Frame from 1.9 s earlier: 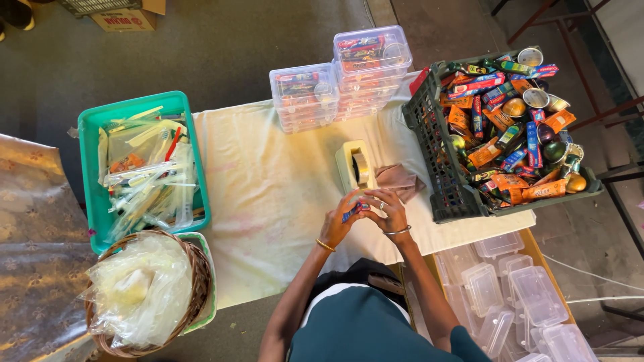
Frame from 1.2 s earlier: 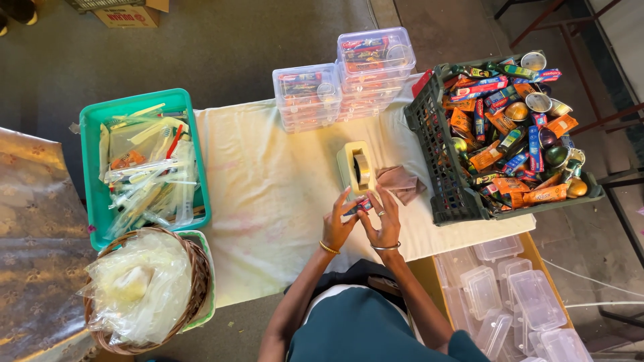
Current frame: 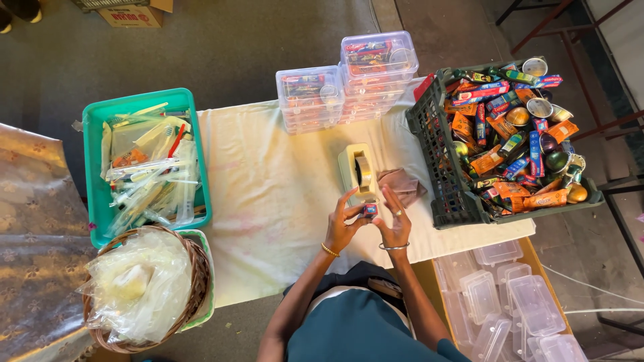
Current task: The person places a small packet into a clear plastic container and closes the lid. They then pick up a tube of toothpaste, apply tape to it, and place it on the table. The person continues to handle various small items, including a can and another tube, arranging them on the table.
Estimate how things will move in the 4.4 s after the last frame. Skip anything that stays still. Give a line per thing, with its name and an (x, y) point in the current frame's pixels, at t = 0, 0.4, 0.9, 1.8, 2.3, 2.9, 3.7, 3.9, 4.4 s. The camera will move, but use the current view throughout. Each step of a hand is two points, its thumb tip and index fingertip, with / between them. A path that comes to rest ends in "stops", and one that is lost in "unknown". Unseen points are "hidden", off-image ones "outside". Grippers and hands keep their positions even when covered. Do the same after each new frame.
blue and red toothpaste box: (366, 211) (363, 210) (358, 205) (354, 203) (332, 201) (320, 198) (316, 204) (317, 208) (305, 215)
cream tape dispenser: (358, 173) (358, 173) (358, 173) (358, 173) (358, 173) (358, 174) (400, 129) (401, 126) (407, 123)
dark green tube: (512, 145) (512, 145) (512, 145) (512, 145) (512, 145) (512, 145) (512, 145) (512, 145) (485, 133)
left hand: (369, 218)/(355, 188) (369, 216)/(355, 193) (361, 210)/(345, 191) (355, 210)/(350, 196) (341, 204)/(331, 189) (327, 200)/(318, 187) (320, 204)/(312, 193) (317, 202)/(308, 192) (313, 206)/(304, 205)
right hand: (366, 219)/(382, 191) (374, 213)/(374, 197) (357, 218)/(378, 193) (368, 203)/(354, 190) (373, 191)/(390, 182) (350, 180)/(377, 164) (392, 136)/(418, 119) (392, 143)/(417, 125) (477, 131)/(484, 121)

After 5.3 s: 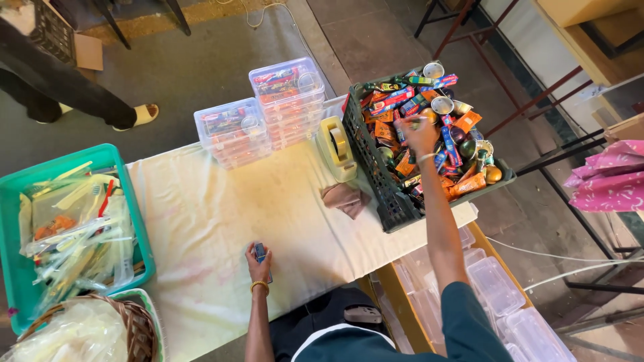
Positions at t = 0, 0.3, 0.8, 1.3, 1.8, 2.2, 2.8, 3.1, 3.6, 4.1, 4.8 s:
blue and red toothpaste box: (261, 253) (261, 253) (259, 253) (258, 252) (266, 253) (274, 266) (272, 254) (267, 260) (263, 247) (257, 242) (257, 242)
small foil-lidded can: hidden hidden hidden (399, 130) (285, 218) (259, 224) stops
small orange packet: (383, 131) (383, 131) (381, 135) (393, 139) (292, 231) (274, 233) (267, 233) stops
dark green tube: (413, 136) hidden hidden hidden (305, 237) (280, 229) stops
left hand: (270, 250)/(253, 242) (270, 249)/(253, 240) (269, 251)/(254, 242) (268, 250)/(252, 241) (276, 247)/(258, 237) (281, 258)/(260, 246) (277, 249)/(261, 246) (270, 255)/(250, 252) (272, 248)/(259, 234) (277, 252)/(270, 242) (279, 251)/(273, 242)
right hand: (397, 121)/(406, 122) (380, 144)/(384, 126) (375, 145)/(389, 124) (384, 134)/(397, 122) (291, 221)/(296, 214) (279, 226)/(290, 211) (335, 209)/(349, 201) (368, 214)/(377, 194) (359, 192)/(363, 189) (368, 193)/(369, 179) (359, 193)/(365, 187)

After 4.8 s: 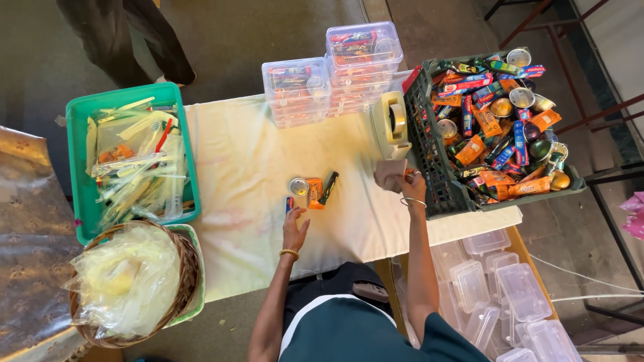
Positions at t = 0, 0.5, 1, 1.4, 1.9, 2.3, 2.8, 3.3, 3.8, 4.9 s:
blue and red toothpaste box: (289, 206) (289, 206) (289, 206) (291, 207) (292, 206) (302, 221) (311, 213) (310, 214) (308, 196) (315, 204)
brown cloth: (390, 174) (375, 188) (370, 200) (373, 199) (334, 202) (306, 211) (316, 204) (306, 200) (330, 190) (321, 191)
left hand: (309, 219)/(304, 209) (307, 217)/(303, 208) (306, 217)/(302, 208) (299, 217)/(288, 205) (292, 208)/(291, 205) (303, 207)/(308, 212) (321, 213)/(320, 208) (303, 205)/(311, 208) (302, 205)/(301, 195) (318, 220)/(313, 205)
right hand: (396, 175)/(403, 170) (401, 190)/(403, 181) (383, 195)/(386, 195) (381, 199)/(402, 197) (346, 197)/(345, 186) (315, 200)/(316, 191) (321, 196)/(323, 194) (311, 200)/(313, 189) (345, 175)/(334, 170) (326, 178)/(319, 182)

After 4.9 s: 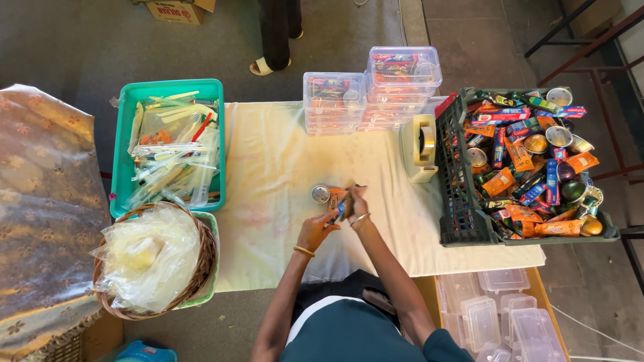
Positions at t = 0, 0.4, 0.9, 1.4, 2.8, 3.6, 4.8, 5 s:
blue and red toothpaste box: (339, 211) (332, 207) (345, 198) (342, 198) (340, 200) (345, 197) (342, 208) (343, 209)
brown cloth: (349, 198) (346, 194) (344, 200) (348, 199) (363, 194) (348, 197) (351, 204) (352, 203)
left hand: (339, 227)/(337, 211) (334, 213)/(331, 204) (343, 217)/(337, 206) (333, 210)/(335, 212) (328, 214)/(324, 202) (341, 220)/(336, 210) (331, 216)/(331, 205) (333, 215)/(330, 204)
right hand: (351, 188)/(344, 190) (345, 185)/(335, 191) (346, 191)/(338, 194) (350, 187)/(341, 197) (374, 193)/(364, 201) (346, 188)/(340, 196) (361, 187)/(362, 196) (359, 189)/(360, 199)

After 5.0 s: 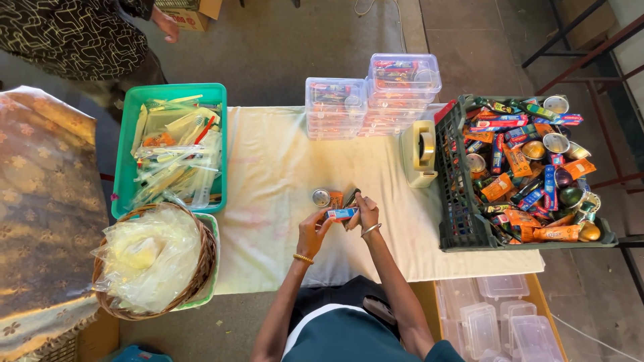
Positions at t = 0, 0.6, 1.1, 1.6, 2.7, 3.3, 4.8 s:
blue and red toothpaste box: (342, 213) (347, 220) (348, 216) (351, 208) (350, 204) (329, 213) (338, 215)
brown cloth: (351, 207) (354, 214) (357, 209) (357, 210) (341, 209) (335, 217) (355, 206)
left hand: (332, 218)/(330, 208) (334, 228)/(337, 216) (341, 233)/(340, 220) (336, 219)/(338, 225) (331, 219)/(338, 232) (326, 211)/(328, 205) (324, 212)/(328, 223)
right hand: (358, 194)/(359, 203) (365, 196)/(357, 205) (365, 190)/(360, 198) (377, 193)/(363, 195) (351, 196)/(349, 202) (326, 222)/(331, 211) (349, 198)/(354, 202)

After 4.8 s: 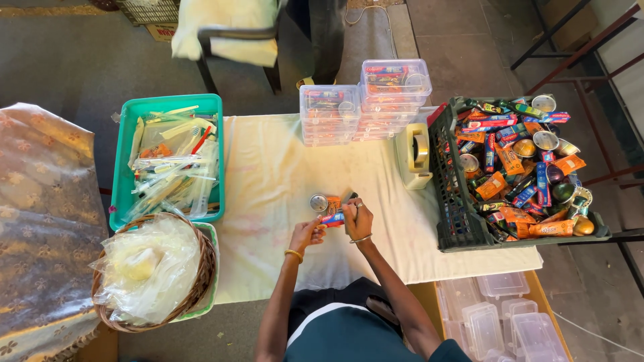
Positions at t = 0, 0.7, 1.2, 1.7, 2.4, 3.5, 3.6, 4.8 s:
blue and red toothpaste box: (333, 219) (339, 225) (326, 197) (345, 217) (349, 208) (319, 221) (322, 221) (330, 224)
brown cloth: (349, 209) (356, 212) (361, 212) (352, 213) (345, 213) (325, 224) (327, 223) (339, 213)
left hand: (319, 217)/(324, 227) (331, 231)/(332, 223) (322, 215)/(315, 206) (343, 233)/(341, 218) (337, 221)/(343, 233) (321, 224)/(321, 209) (321, 220)/(323, 211) (320, 221)/(318, 224)
right hand: (343, 202)/(348, 206) (351, 202)/(353, 208) (389, 202)/(359, 190) (358, 196)/(351, 204) (353, 192)/(345, 198) (318, 218)/(321, 215) (321, 213)/(325, 219) (332, 206)/(339, 199)

